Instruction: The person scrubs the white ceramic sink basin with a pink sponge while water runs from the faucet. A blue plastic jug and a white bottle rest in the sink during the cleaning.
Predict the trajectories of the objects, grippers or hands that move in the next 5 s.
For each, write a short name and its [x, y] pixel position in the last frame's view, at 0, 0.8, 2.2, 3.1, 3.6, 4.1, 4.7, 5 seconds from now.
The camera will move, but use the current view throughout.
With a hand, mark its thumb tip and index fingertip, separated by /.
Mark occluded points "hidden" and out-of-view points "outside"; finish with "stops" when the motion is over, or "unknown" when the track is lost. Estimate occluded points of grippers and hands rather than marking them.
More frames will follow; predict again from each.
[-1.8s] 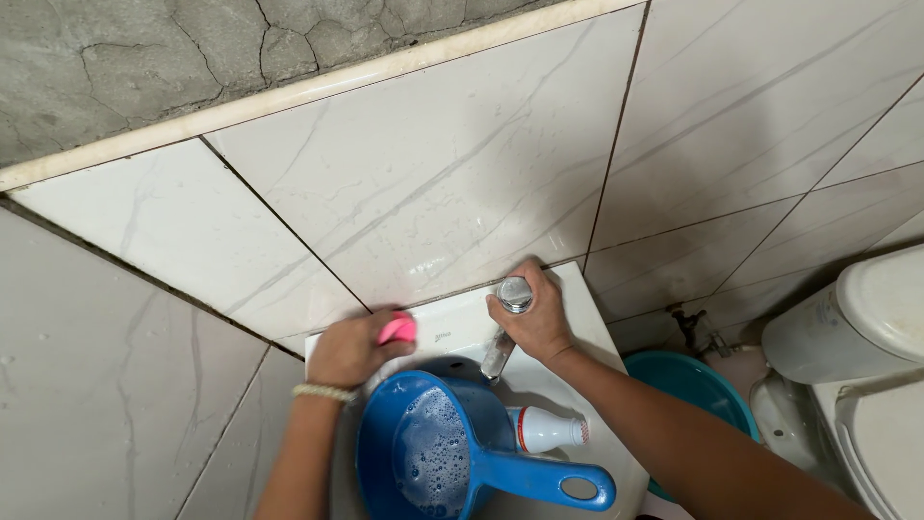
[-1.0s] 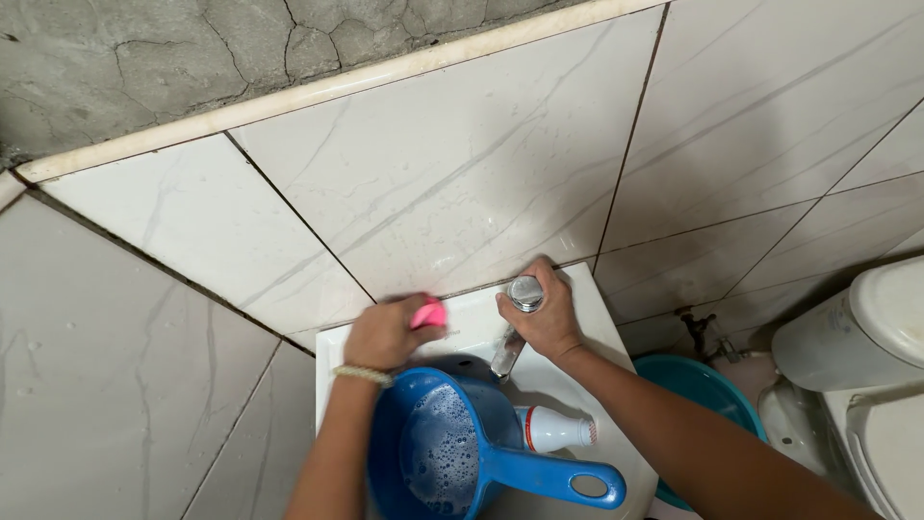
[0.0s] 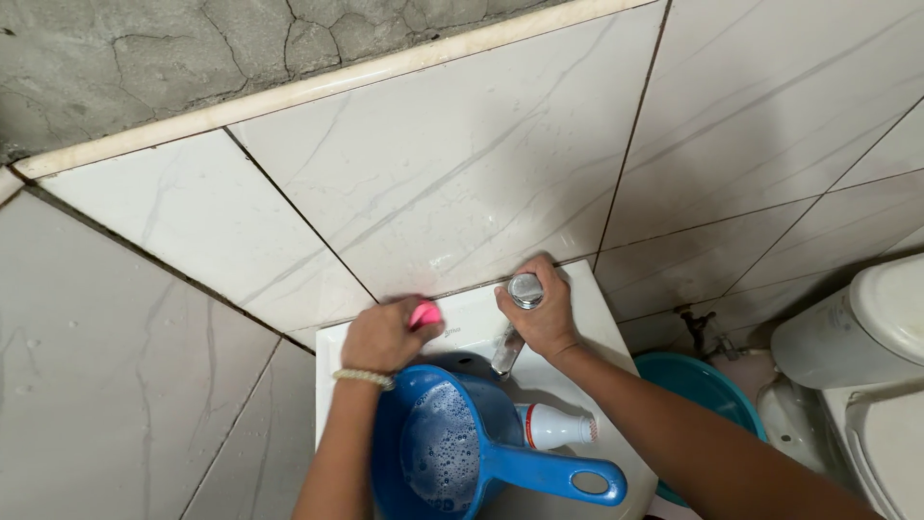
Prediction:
pink scrubbing sponge: [424, 315] [452, 307] [386, 329] [388, 330] [435, 315] [421, 319] [384, 328] [405, 322]
left hand: [443, 325]/[426, 307] [468, 325]/[456, 308] [405, 342]/[392, 325] [411, 340]/[395, 328] [448, 331]/[437, 316] [441, 331]/[427, 318] [410, 337]/[390, 323] [422, 335]/[406, 322]

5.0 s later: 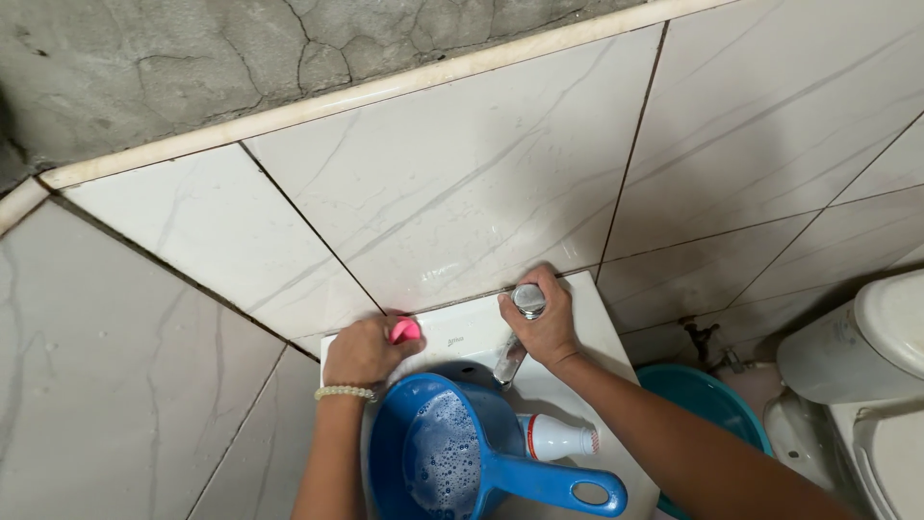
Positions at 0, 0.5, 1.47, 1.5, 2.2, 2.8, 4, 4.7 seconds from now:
pink scrubbing sponge: [406, 331] [380, 342] [397, 334] [399, 334] [391, 338] [383, 337] [378, 360] [391, 356]
left hand: [422, 344]/[408, 330] [404, 353]/[388, 340] [415, 346]/[395, 338] [417, 349]/[398, 340] [409, 350]/[388, 342] [402, 346]/[377, 341] [401, 365]/[376, 359] [410, 363]/[387, 352]

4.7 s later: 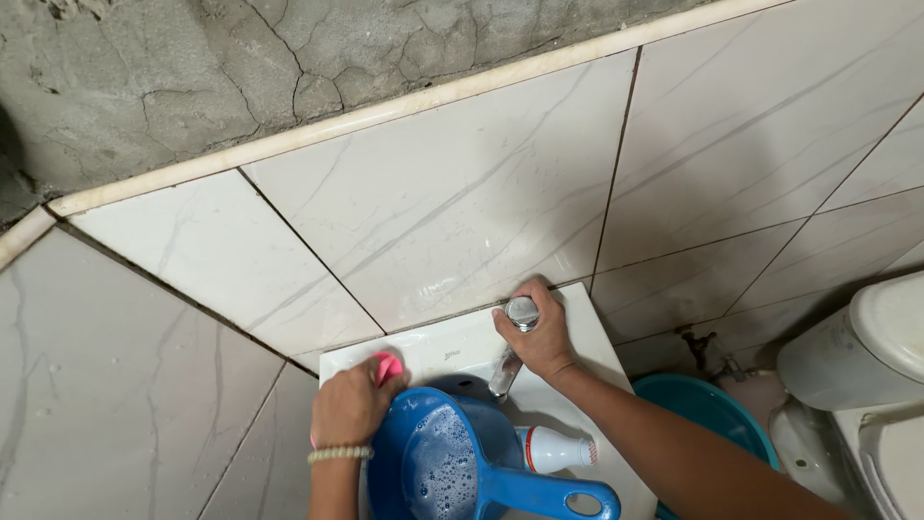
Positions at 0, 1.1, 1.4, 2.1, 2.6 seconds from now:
pink scrubbing sponge: [387, 368] [404, 341] [402, 353] [416, 345] [432, 337]
left hand: [406, 374]/[383, 364] [421, 347]/[403, 340] [418, 362]/[400, 356] [434, 354]/[418, 347] [447, 349]/[432, 343]

